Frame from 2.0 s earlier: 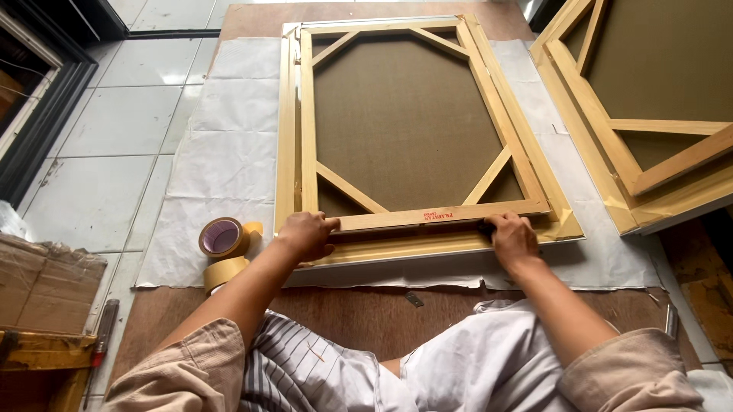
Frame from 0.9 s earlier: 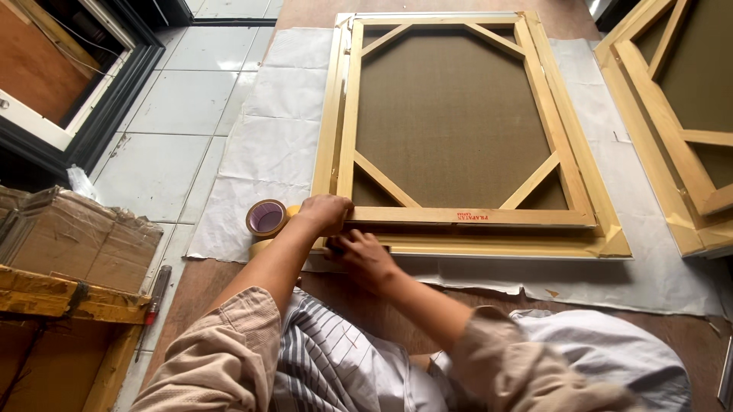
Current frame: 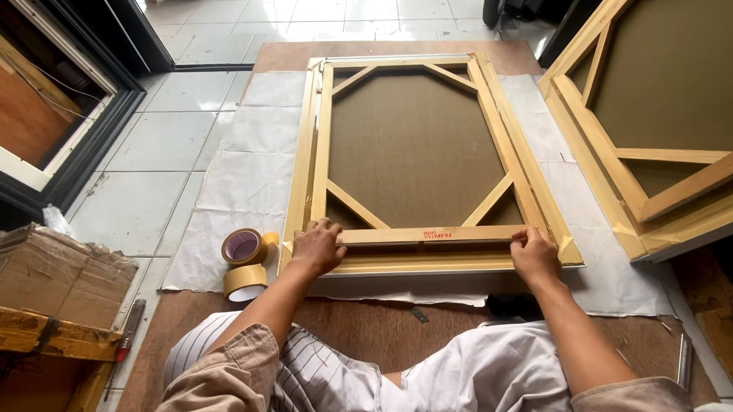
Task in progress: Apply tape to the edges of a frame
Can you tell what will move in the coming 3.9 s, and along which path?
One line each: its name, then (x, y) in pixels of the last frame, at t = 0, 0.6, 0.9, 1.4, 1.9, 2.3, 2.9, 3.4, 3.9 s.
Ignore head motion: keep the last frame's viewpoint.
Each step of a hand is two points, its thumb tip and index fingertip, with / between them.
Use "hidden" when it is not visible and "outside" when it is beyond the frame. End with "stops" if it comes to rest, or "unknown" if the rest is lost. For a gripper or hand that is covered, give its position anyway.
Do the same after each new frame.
wooden framed canvas: (415, 154) (415, 154) (417, 154) (419, 152) (415, 154) (412, 154) (396, 155) (375, 160) (325, 155)
brown tape roll with purple core: (243, 246) (243, 246) (243, 246) (258, 268) (251, 286) (243, 292) (228, 303) stops
tan tape roll: (245, 283) (245, 283) (245, 283) (257, 301) (253, 304) hidden hidden hidden hidden
left hand: (343, 250)/(337, 235) (324, 233)/(301, 227) (308, 219)/(283, 216) (274, 271)/(247, 290) (248, 277)/(250, 296) (281, 232)/(255, 241) (226, 204)/(222, 219) (322, 248)/(352, 251) (270, 244)/(274, 250)
right hand: (515, 241)/(514, 239) (495, 234)/(505, 224) (546, 228)/(563, 231) (555, 236)/(570, 235) (556, 238)/(570, 239) (559, 226)/(561, 250) (541, 226)/(519, 236) (510, 237)/(482, 251) (477, 155)/(462, 159)

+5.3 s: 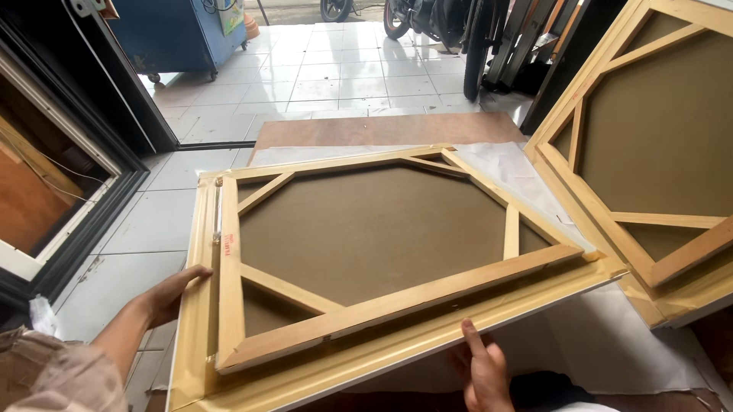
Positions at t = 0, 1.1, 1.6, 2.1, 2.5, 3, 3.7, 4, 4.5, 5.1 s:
wooden framed canvas: (372, 238) (359, 236) (347, 239) (334, 227) (366, 227) (421, 249) (427, 253) (414, 264) (428, 239) (424, 227)
left hand: (213, 272)/(223, 283) (341, 331)/(339, 359) (300, 322)/(299, 332) (250, 308)/(238, 316) (239, 285)/(233, 282) (277, 283)/(278, 272) (329, 240)/(309, 217) (310, 331)/(310, 343) (302, 257)/(283, 263) (354, 358)/(348, 333)
right hand: (465, 322)/(470, 328) (426, 327)/(409, 340) (555, 264)/(540, 272) (510, 243)/(497, 249) (560, 290)/(549, 296) (593, 365)/(586, 356) (568, 377)/(551, 371) (566, 373)/(553, 376) (476, 364)/(453, 373) (446, 358)/(440, 365)

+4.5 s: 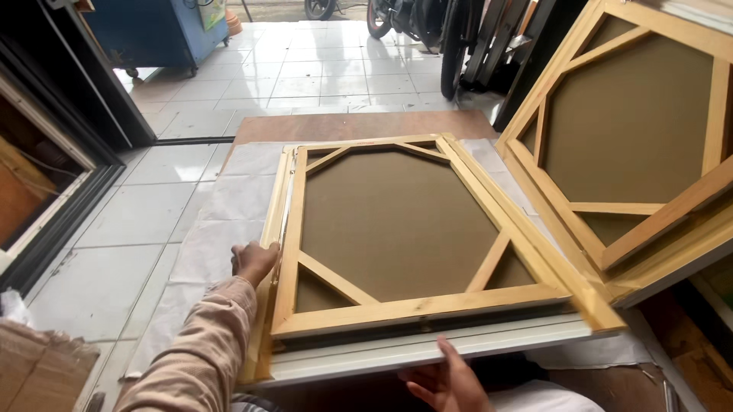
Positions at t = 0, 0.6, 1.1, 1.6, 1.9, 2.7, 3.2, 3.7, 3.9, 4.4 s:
brown tape roll with purple core: (197, 384) (197, 384) (184, 392) (172, 400) (199, 369) (388, 331) (402, 331) (258, 341) (265, 333) (282, 334)
left hand: (275, 243)/(257, 249) (320, 332)/(316, 310) (297, 320)/(290, 320) outside (215, 394)/(209, 374) (397, 360)/(377, 357) (404, 354)/(385, 349) (257, 362)/(254, 330) (266, 344)/(260, 314) (288, 341)/(286, 318)
right hand: (436, 337)/(416, 347) (413, 335)/(408, 343) (309, 348)/(313, 348) (197, 389)/(198, 374) (217, 342)/(237, 343) (404, 327)/(403, 318) (407, 320)/(404, 327) (534, 304)/(537, 308) (541, 311)/(548, 313) (547, 308)/(551, 309)

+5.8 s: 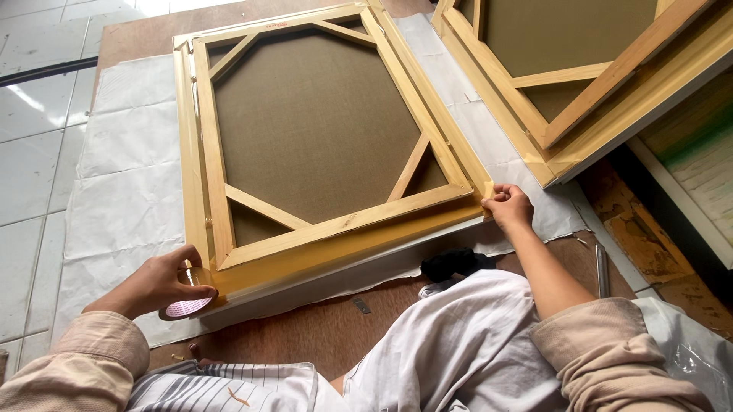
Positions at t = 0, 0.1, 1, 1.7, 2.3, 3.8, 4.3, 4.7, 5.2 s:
brown tape roll with purple core: (187, 294) (187, 294) (190, 300) (207, 290) (205, 296) (209, 295) (199, 300) (101, 311) (145, 315)
black cloth: (455, 265) (455, 265) (439, 270) (473, 197) (460, 205) (427, 235) (444, 213) stops
left hand: (213, 293)/(197, 276) (213, 294)/(196, 277) (226, 293)/(206, 271) (235, 281)/(215, 259) (232, 284)/(208, 263) (234, 284)/(210, 266) (237, 292)/(207, 268) (105, 279)/(107, 268) (157, 296)/(146, 289)
right hand: (482, 201)/(493, 190) (480, 195)/(496, 189) (442, 287)/(439, 264) (473, 206)/(472, 199) (456, 213)/(460, 201) (423, 247)/(421, 228) (441, 226)/(440, 213) stops

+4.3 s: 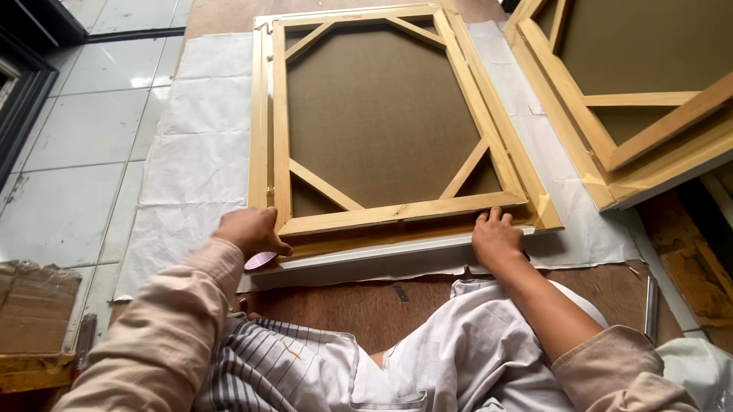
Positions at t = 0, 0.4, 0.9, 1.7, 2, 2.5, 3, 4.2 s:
brown tape roll with purple core: (259, 255) (184, 247) (210, 261) (222, 258) (224, 258) (225, 262) (215, 259) (222, 248)
black cloth: (490, 217) (492, 218) (489, 216) (341, 239) (252, 243) (452, 223) (277, 252) (489, 245)
left hand: (294, 255)/(268, 229) (193, 219)/(193, 211) (222, 246)/(213, 238) (242, 241)/(237, 237) (238, 239)/(235, 237) (234, 244)/(232, 242) (229, 242)/(221, 241) (236, 234)/(232, 234)
right hand: (487, 229)/(487, 216) (488, 228)/(486, 216) (488, 232)/(484, 217) (350, 247)/(335, 238) (261, 261)/(241, 252) (471, 242)/(451, 230) (295, 266)/(271, 250) (460, 234)/(469, 226)

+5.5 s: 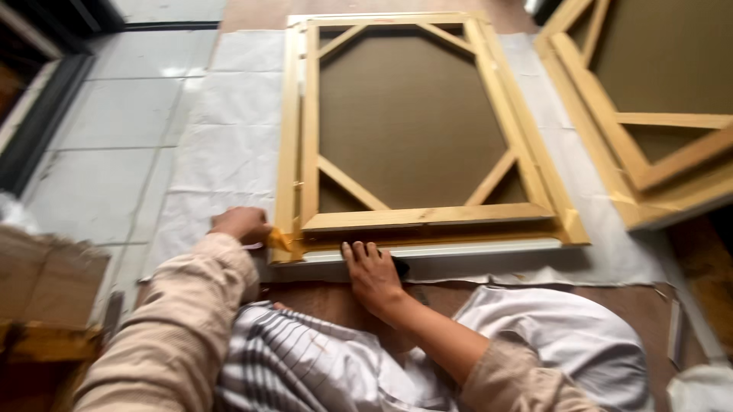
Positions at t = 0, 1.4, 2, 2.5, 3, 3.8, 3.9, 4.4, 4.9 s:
brown tape roll with purple core: (252, 238) (263, 238) (263, 240) (267, 239) (267, 239) (339, 223) (348, 235) (285, 297) (290, 274)
black cloth: (396, 268) (289, 313) stops
small cutter blade: hidden (417, 295) (292, 250) (295, 240) (294, 242) hidden hidden hidden hidden
left hand: (270, 226)/(263, 230) (288, 226)/(271, 221) (284, 225)/(271, 220) (286, 225)/(274, 220) (286, 225)/(274, 221) (341, 231)/(329, 226) (345, 242)/(337, 238) (151, 227)/(145, 230) (167, 351)/(184, 352)
right hand: (360, 271)/(347, 245) (417, 300)/(415, 294) (293, 258)/(290, 252) (296, 239)/(297, 235) (295, 244)/(296, 240) (352, 219)/(335, 214) (357, 208)/(328, 217) (242, 274)/(239, 279) (212, 323)/(221, 316)

